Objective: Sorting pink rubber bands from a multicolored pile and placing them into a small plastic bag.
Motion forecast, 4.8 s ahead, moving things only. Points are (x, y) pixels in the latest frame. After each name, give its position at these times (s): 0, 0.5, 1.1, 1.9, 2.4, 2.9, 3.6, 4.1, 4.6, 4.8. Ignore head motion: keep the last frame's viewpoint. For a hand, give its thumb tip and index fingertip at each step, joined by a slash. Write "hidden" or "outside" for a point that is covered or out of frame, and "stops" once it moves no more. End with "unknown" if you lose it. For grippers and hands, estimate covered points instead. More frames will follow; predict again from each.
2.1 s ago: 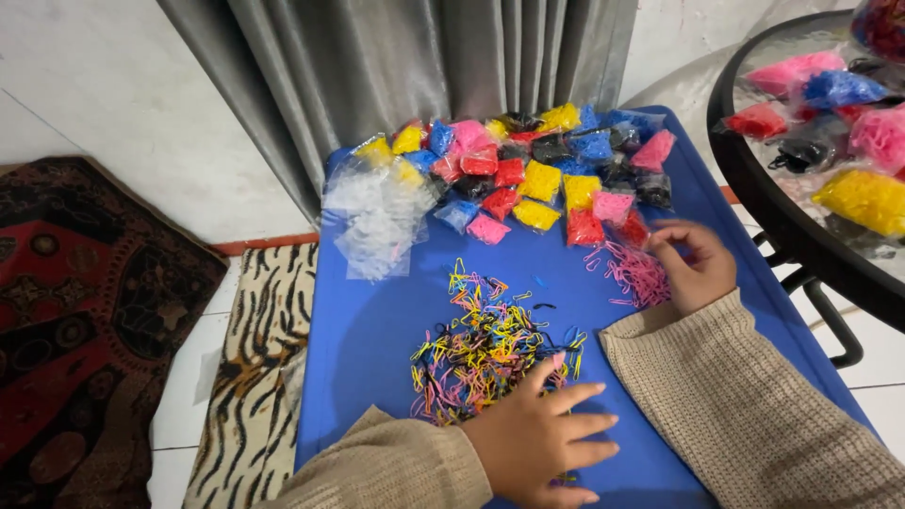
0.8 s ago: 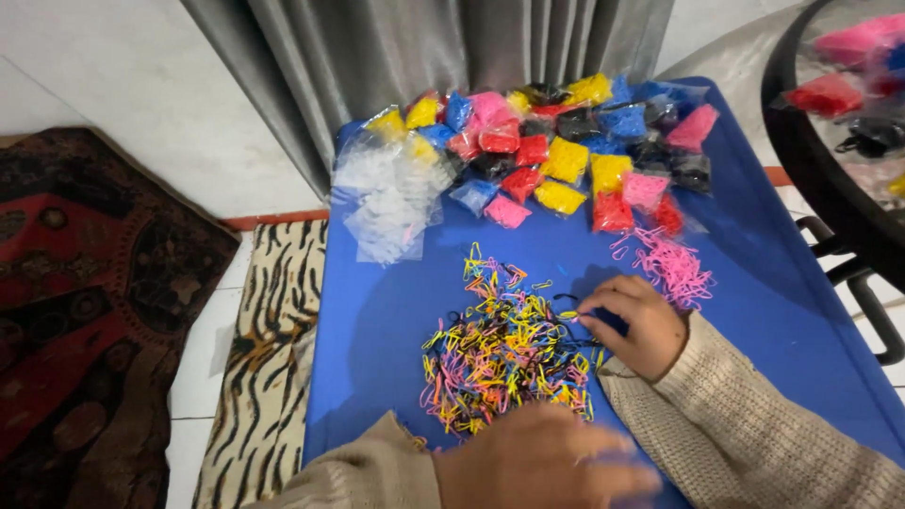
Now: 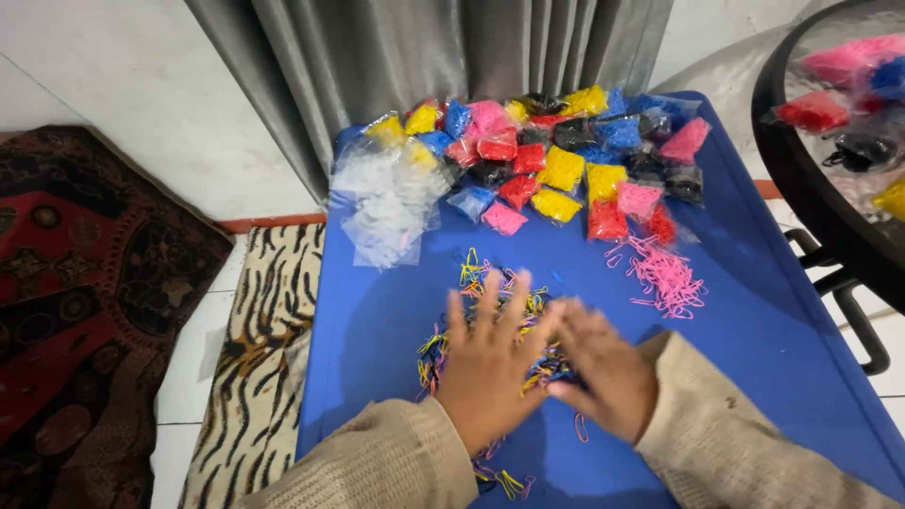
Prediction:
small bunch of pink rubber bands: hidden hidden hidden hidden hidden hidden (589, 308) (573, 311) (549, 326) (554, 323)
left hand: (568, 390)/(559, 304) (510, 351)/(518, 311) (493, 287)/(490, 272) (502, 304)/(483, 340) (505, 308)/(502, 310) (522, 340)/(523, 318) (518, 335)/(537, 300) (518, 325)/(516, 321) (536, 322)/(537, 323) (538, 329)/(535, 328)
right hand: (551, 390)/(553, 320) (585, 323)/(575, 297) (572, 352)/(554, 343) (566, 344)/(554, 339) (567, 342)/(553, 331) (557, 361)/(541, 327) (597, 312)/(595, 302) (581, 317)/(572, 311) (544, 330)/(544, 319) (554, 322)/(551, 318)

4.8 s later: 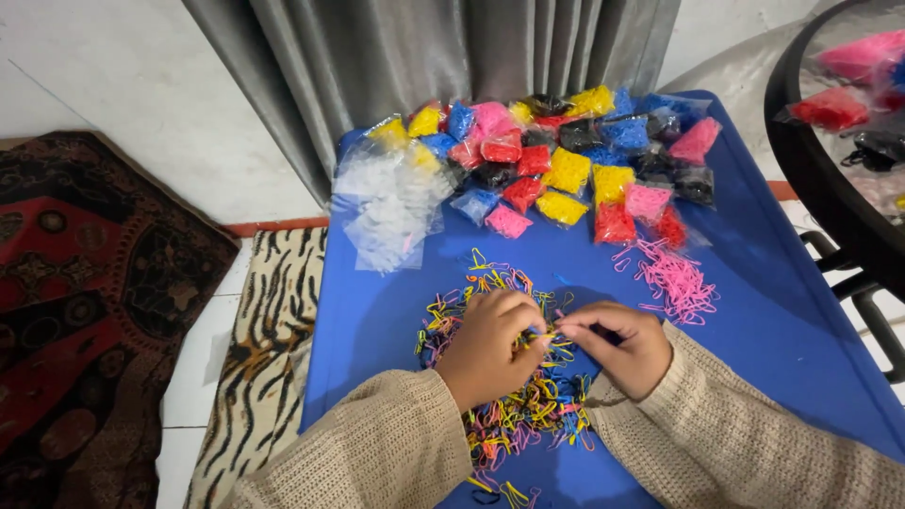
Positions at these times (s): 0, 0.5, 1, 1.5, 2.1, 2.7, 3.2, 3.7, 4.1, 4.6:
small bunch of pink rubber bands: (560, 331) (561, 328) (568, 307) (576, 301) (581, 302) (576, 299) (570, 321) (580, 302) stops
left hand: (544, 337)/(541, 336) (540, 332)/(540, 336) (532, 327)/(534, 333) (524, 298)/(511, 319) (531, 291)/(529, 290) (558, 320)/(556, 312) (555, 326)/(562, 320) (555, 320)/(560, 310) (572, 336)/(563, 298) (565, 325)/(562, 295)
right hand: (561, 331)/(557, 326) (560, 333)/(558, 326) (574, 335)/(568, 315) (583, 302)/(581, 300) (584, 307)/(584, 294) (584, 312)/(578, 302) (556, 336)/(563, 318) (580, 309)/(583, 309) (582, 308)/(583, 305) (591, 296)/(588, 296)

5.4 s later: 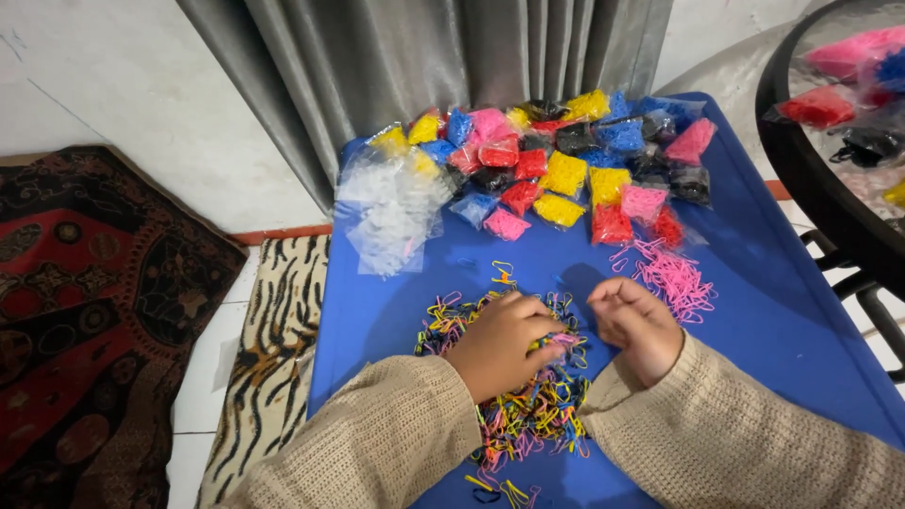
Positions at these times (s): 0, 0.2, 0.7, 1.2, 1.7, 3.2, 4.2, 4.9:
small bunch of pink rubber bands: (573, 320) (571, 325) (566, 338) (581, 305) (598, 295) (623, 301) (611, 327) (610, 297)
left hand: (568, 342)/(562, 329) (559, 335)/(554, 332) (558, 337)/(558, 332) (559, 335)/(557, 330) (538, 316)/(518, 344) (551, 333)/(524, 344) (553, 325)/(555, 330) (547, 354)/(553, 321)
right hand: (599, 306)/(589, 297) (566, 342)/(564, 324) (557, 342)/(557, 333) (579, 310)/(576, 303) (601, 299)/(591, 296) (637, 281)/(624, 283) (562, 337)/(567, 327) (610, 278)/(609, 286)

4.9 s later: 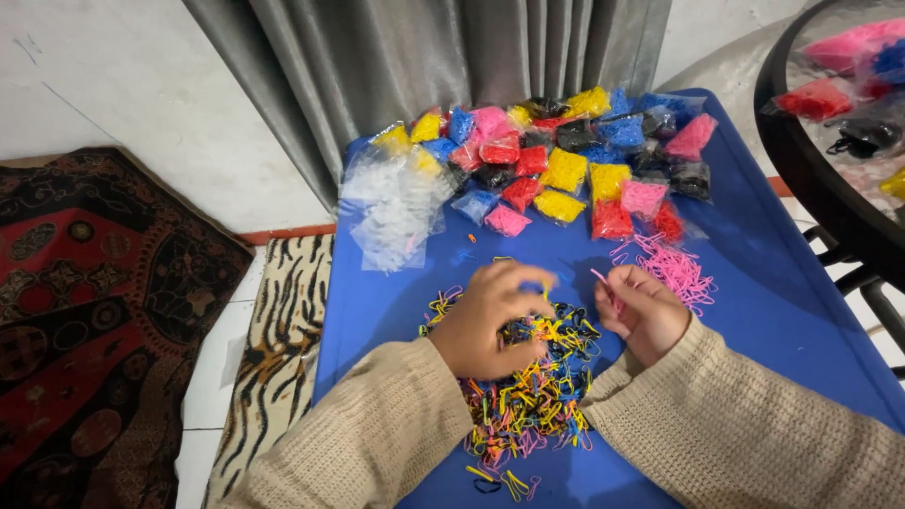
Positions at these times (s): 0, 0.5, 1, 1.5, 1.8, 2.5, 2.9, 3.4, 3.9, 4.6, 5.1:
small bunch of pink rubber bands: (611, 294) (625, 306) (598, 343) (616, 314) (616, 318) (616, 314) (591, 302) (607, 319) (633, 326) (610, 323) (622, 325)
left hand: (546, 348)/(553, 316) (553, 342)/(557, 332) (564, 348)/(559, 339) (566, 334)/(563, 338) (560, 326)/(565, 322) (566, 323)/(565, 320) (564, 315)/(548, 336) (561, 314)/(547, 336) (544, 323)/(558, 293) (561, 351)/(575, 335) (550, 344)/(572, 307)
right hand: (611, 274)/(610, 283) (623, 288)/(619, 287) (550, 352)/(550, 332) (576, 318)/(578, 313) (573, 321)/(577, 318) (576, 317)/(579, 318) (594, 292)/(590, 298) (577, 323)/(573, 319) (615, 278)/(608, 286) (577, 340)/(577, 331) (573, 337)/(572, 333)

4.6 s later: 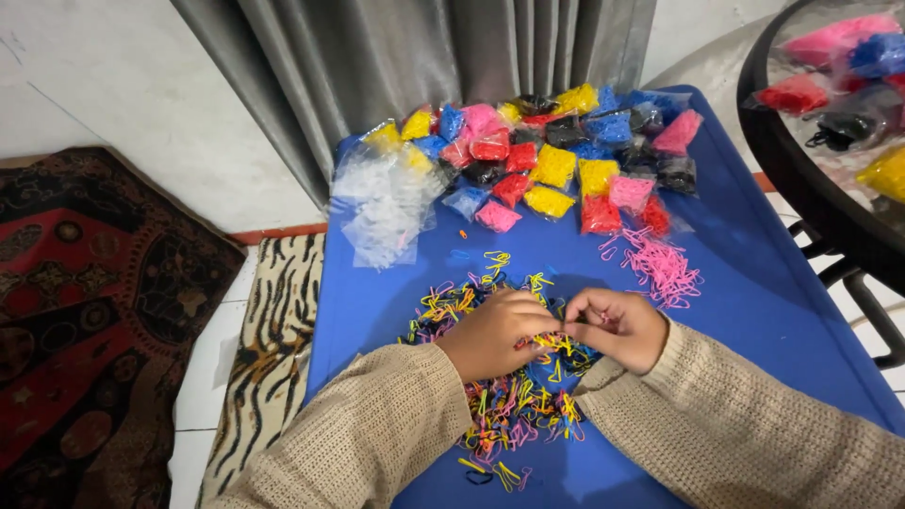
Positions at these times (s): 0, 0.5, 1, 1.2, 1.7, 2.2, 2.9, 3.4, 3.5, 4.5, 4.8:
pile of multicolored rubber bands: (509, 385) (509, 385) (509, 385) (509, 385) (509, 385) (509, 385) (509, 385) (509, 385) (509, 385) (475, 367) (505, 381)
small bunch of pink rubber bands: (600, 317) (611, 318) (610, 309) (610, 309) (609, 305) (619, 311) (611, 315) (658, 259) (658, 259) hidden hidden
left hand: (551, 344)/(565, 329) (540, 338)/(562, 301) (560, 334)/(556, 302) (558, 321)/(558, 317) (554, 316)/(553, 323) (554, 315)/(555, 324) (558, 323)/(564, 330) (547, 319)/(544, 326) (545, 318)/(544, 322) (432, 276)/(427, 247) (402, 264)/(377, 230)
right hand: (567, 334)/(567, 325) (564, 331)/(562, 327) (570, 316)/(564, 307) (569, 321)/(563, 312) (574, 312)/(563, 309) (614, 288)/(603, 299) (575, 318)/(568, 316) (662, 248)/(663, 204) (669, 249)/(668, 199) (550, 463)/(531, 382) (552, 351)/(560, 283)

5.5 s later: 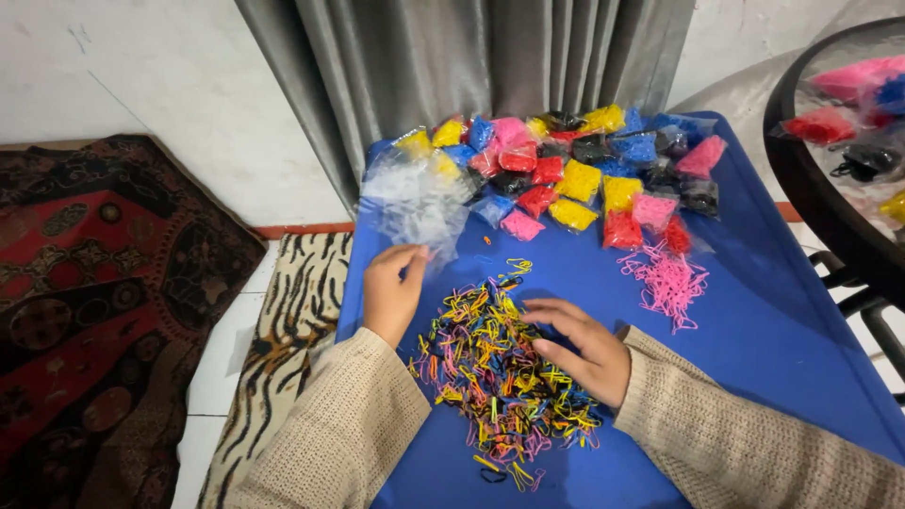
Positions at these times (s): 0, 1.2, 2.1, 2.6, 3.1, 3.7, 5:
small clear plastic bag: (436, 238) (554, 271) (667, 268) (648, 313) (644, 313) (650, 303) (670, 294)
small clear plastic bag: (428, 232) (456, 236) (437, 248) stops
left hand: (426, 253)/(431, 249) (452, 229)/(461, 217) (657, 278)/(650, 268) (676, 282)/(684, 266) (675, 276)/(673, 277) (673, 271)/(675, 269) (676, 313)/(666, 282)
right hand: (538, 337)/(518, 313) (582, 294)/(571, 299) (674, 285)/(690, 259) (677, 283)/(681, 286) (687, 281)/(687, 296) (692, 281)/(690, 291) (687, 297)/(692, 290)

